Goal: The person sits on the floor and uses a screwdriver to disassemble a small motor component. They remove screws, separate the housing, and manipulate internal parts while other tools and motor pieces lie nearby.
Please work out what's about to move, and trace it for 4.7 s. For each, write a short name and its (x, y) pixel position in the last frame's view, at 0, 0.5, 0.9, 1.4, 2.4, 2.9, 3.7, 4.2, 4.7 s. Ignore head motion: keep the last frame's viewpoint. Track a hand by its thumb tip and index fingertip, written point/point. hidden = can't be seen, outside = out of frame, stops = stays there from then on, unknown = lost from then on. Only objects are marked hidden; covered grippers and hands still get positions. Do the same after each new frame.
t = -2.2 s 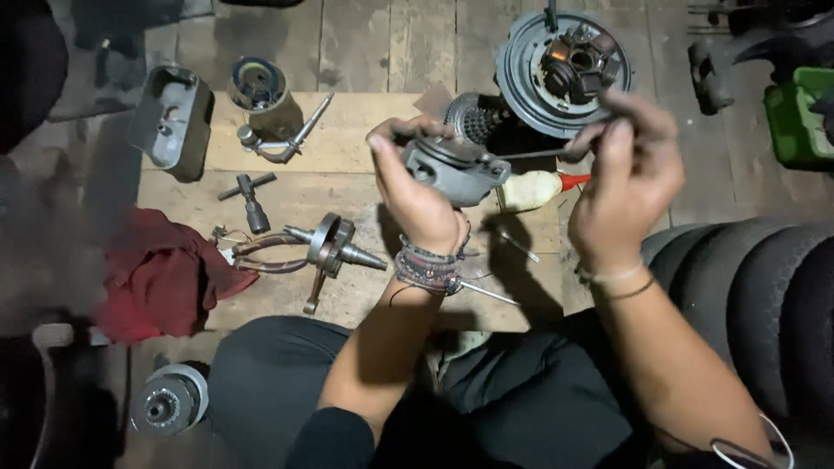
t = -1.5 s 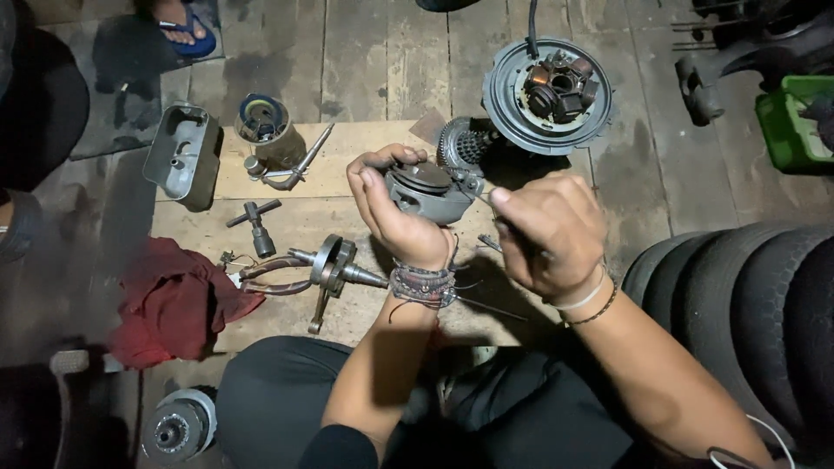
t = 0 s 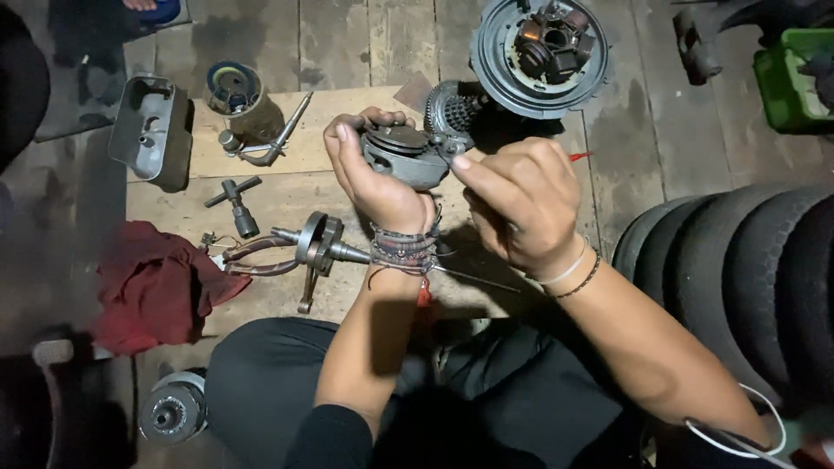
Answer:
small grey metal motor housing with spring: (405, 154) (404, 155) (405, 154) (385, 142) (405, 156) (400, 151) (405, 156) (394, 150) (404, 156)
thin metal screwdriver: (451, 160) (450, 159) (443, 162) (434, 166) (437, 143) (457, 156) (448, 159) (442, 160) (432, 147)
left hand: (341, 130)/(361, 126) (336, 129)/(358, 127) (335, 129)/(361, 127) (322, 114)/(337, 98) (337, 133)/(370, 120) (320, 124)/(354, 120) (341, 133)/(370, 122) (312, 132)/(346, 120) (324, 129)/(360, 122)
right hand: (467, 190)/(453, 164) (466, 187)/(452, 159) (455, 183)/(440, 167) (457, 215)/(439, 173) (463, 163)/(449, 144) (488, 177)/(468, 158) (447, 168)/(427, 150) (471, 179)/(453, 160) (465, 167)/(443, 148)

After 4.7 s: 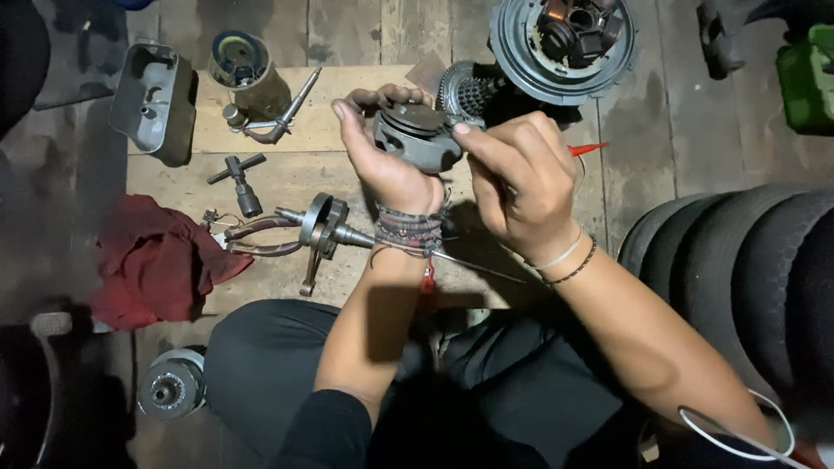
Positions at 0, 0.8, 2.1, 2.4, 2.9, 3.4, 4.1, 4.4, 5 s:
small grey metal motor housing with spring: (418, 137) (399, 131) (421, 133) (420, 135) (421, 136) (421, 135) (421, 136) (416, 134) (413, 132)
thin metal screwdriver: (451, 128) (461, 137) (477, 129) (471, 127) (460, 127) (463, 131) hidden hidden (460, 131)
left hand: (336, 105)/(374, 99) (320, 102)/(356, 100) (344, 106)/(378, 103) (345, 107)/(376, 105) (347, 107)/(380, 105) (346, 107)/(377, 105) (358, 108)/(387, 108) (348, 111)/(379, 107) (329, 111)/(367, 102)
right hand: (485, 150)/(462, 130) (491, 161)/(465, 144) (500, 154)/(481, 133) (495, 152)/(475, 132) (483, 151)/(463, 131) (487, 153)/(467, 137) (465, 146)/(447, 130) (466, 152)/(448, 136) (488, 152)/(465, 135)

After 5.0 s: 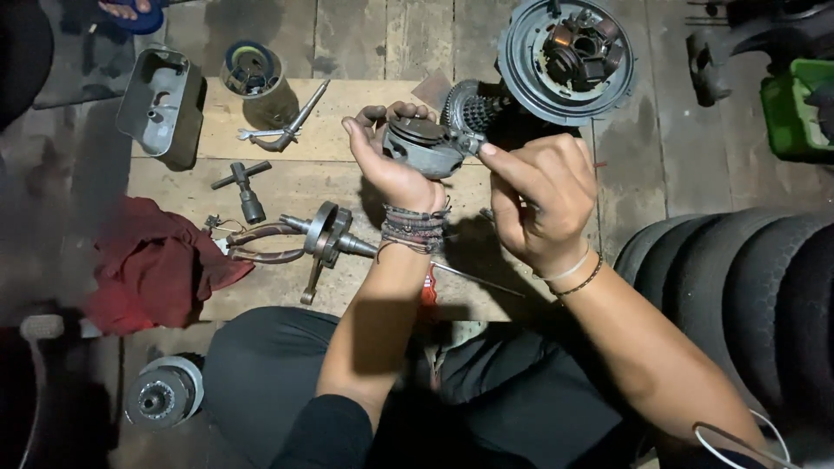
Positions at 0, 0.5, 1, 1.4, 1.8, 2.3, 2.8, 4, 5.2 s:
thin metal screwdriver: (477, 147) (477, 147) (477, 147) (477, 147) (510, 144) (475, 158) hidden (471, 147) (511, 131)
right hand: (503, 168)/(481, 151) (474, 170)/(453, 156) (475, 166)/(452, 150) (505, 176)/(480, 160) (538, 148)/(519, 133) (495, 172)/(476, 164) (477, 162)/(460, 138) (494, 165)/(477, 153) (543, 160)/(519, 139)

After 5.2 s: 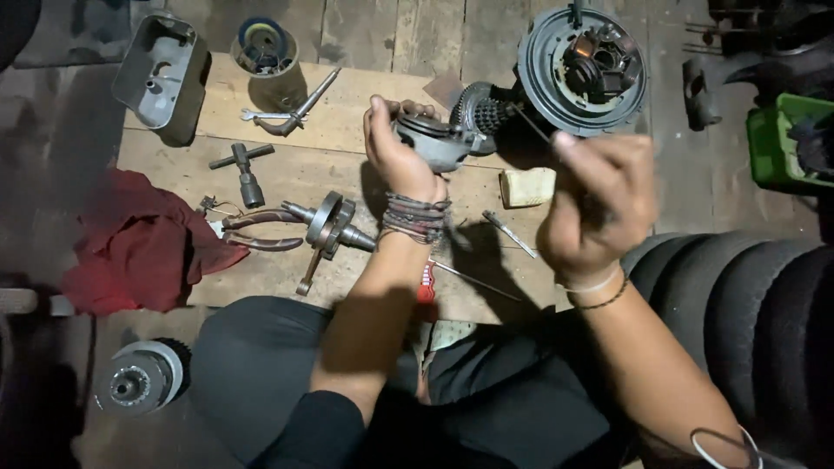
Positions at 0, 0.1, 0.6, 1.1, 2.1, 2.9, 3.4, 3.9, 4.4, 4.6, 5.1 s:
small grey metal motor housing with spring: (431, 141) (432, 142) (436, 141) (445, 147) (443, 144) (439, 164) (452, 188) (459, 80) (449, 82) (451, 96) (468, 110)
thin metal screwdriver: (545, 134) (560, 134) (600, 146) (494, 146) (499, 143) hidden hidden hidden hidden hidden hidden
left hand: (369, 104)/(393, 112) (370, 102)/(398, 113) (374, 94)/(406, 108) (386, 101)/(413, 107) (374, 104)/(410, 107) (394, 124)/(417, 130) (405, 145)/(428, 162) (425, 5)/(447, 30) outside/(431, 6) (380, 25)/(419, 23) (417, 56)/(460, 58)
right hand: (573, 166)/(553, 143) (590, 146)/(573, 124) (589, 127)/(574, 109) (513, 160)/(501, 151) (519, 159)/(503, 147) (479, 169)/(465, 155) (535, 148)/(524, 136) (579, 70)/(573, 62) (547, 89)/(535, 88) (538, 101)/(518, 123) (520, 112)/(521, 107)

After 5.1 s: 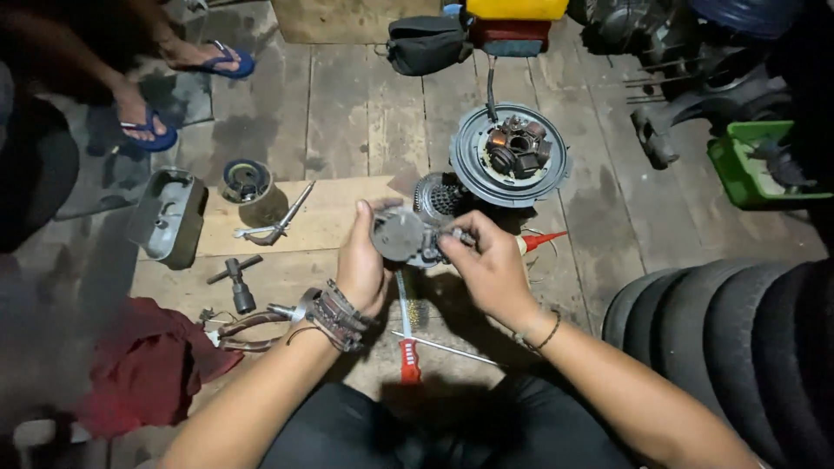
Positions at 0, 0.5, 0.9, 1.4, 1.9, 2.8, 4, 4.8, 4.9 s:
small grey metal motor housing with spring: (404, 237) (398, 262) (393, 273) (380, 270) (390, 233) (410, 208) (453, 228) (447, 222) (445, 220)
thin metal screwdriver: hidden (495, 259) (507, 282) (487, 272) (484, 286) (461, 228) (490, 238) stops
left hand: (356, 205)/(394, 199) (377, 234)/(405, 228) (359, 251)/(390, 232) (354, 252)/(378, 229) (335, 198)/(383, 191) (353, 185)/(381, 196) (450, 236)/(434, 191) (444, 237)/(424, 194) (437, 236)/(423, 194)
right hand: (441, 238)/(444, 233) (519, 253)/(484, 250) (532, 270)/(492, 273) (531, 280)/(498, 274) (499, 307)/(472, 288) (482, 248)/(470, 235) (502, 240)/(490, 235) (497, 237)/(486, 239) (502, 235)/(493, 239)

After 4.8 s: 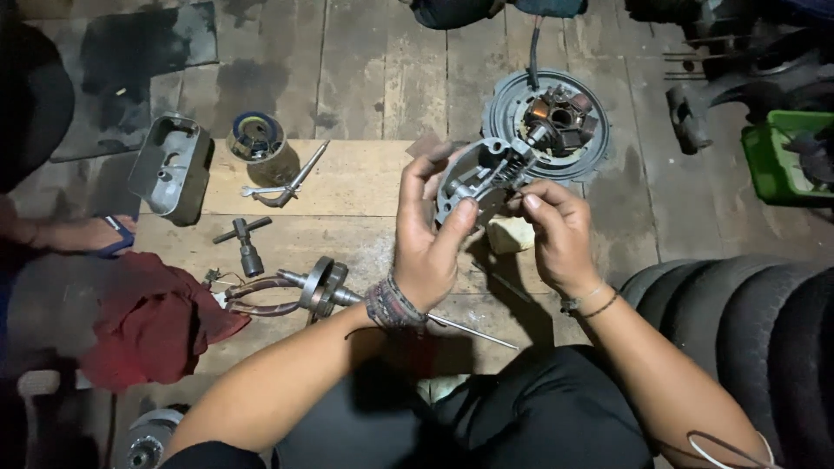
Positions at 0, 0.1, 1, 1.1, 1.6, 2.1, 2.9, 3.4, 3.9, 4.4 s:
small grey metal motor housing with spring: (477, 182) (475, 181) (455, 196) (456, 195) (460, 189) (464, 189) (456, 202) (433, 209) (438, 214) (425, 211)
thin metal screwdriver: (517, 194) (523, 197) (548, 207) (545, 208) (516, 212) (491, 211) (505, 225) (522, 222) (506, 220) (531, 225)
left hand: (473, 202)/(449, 148) (466, 201)/(449, 149) (478, 233)/(449, 174) (480, 231)/(452, 172) (471, 220)/(465, 184) (458, 232)/(458, 199) (453, 243)/(463, 211) (443, 239)/(431, 186) (450, 238)/(437, 189) (437, 231)/(422, 186)
right hand: (529, 197)/(515, 199) (533, 194)/(522, 199) (587, 216)/(574, 206) (585, 214)/(570, 209) (562, 206)/(531, 208) (521, 211)/(498, 214) (517, 232)/(519, 224) (543, 222)/(538, 216) (528, 218)/(520, 216) (544, 221)/(538, 214)

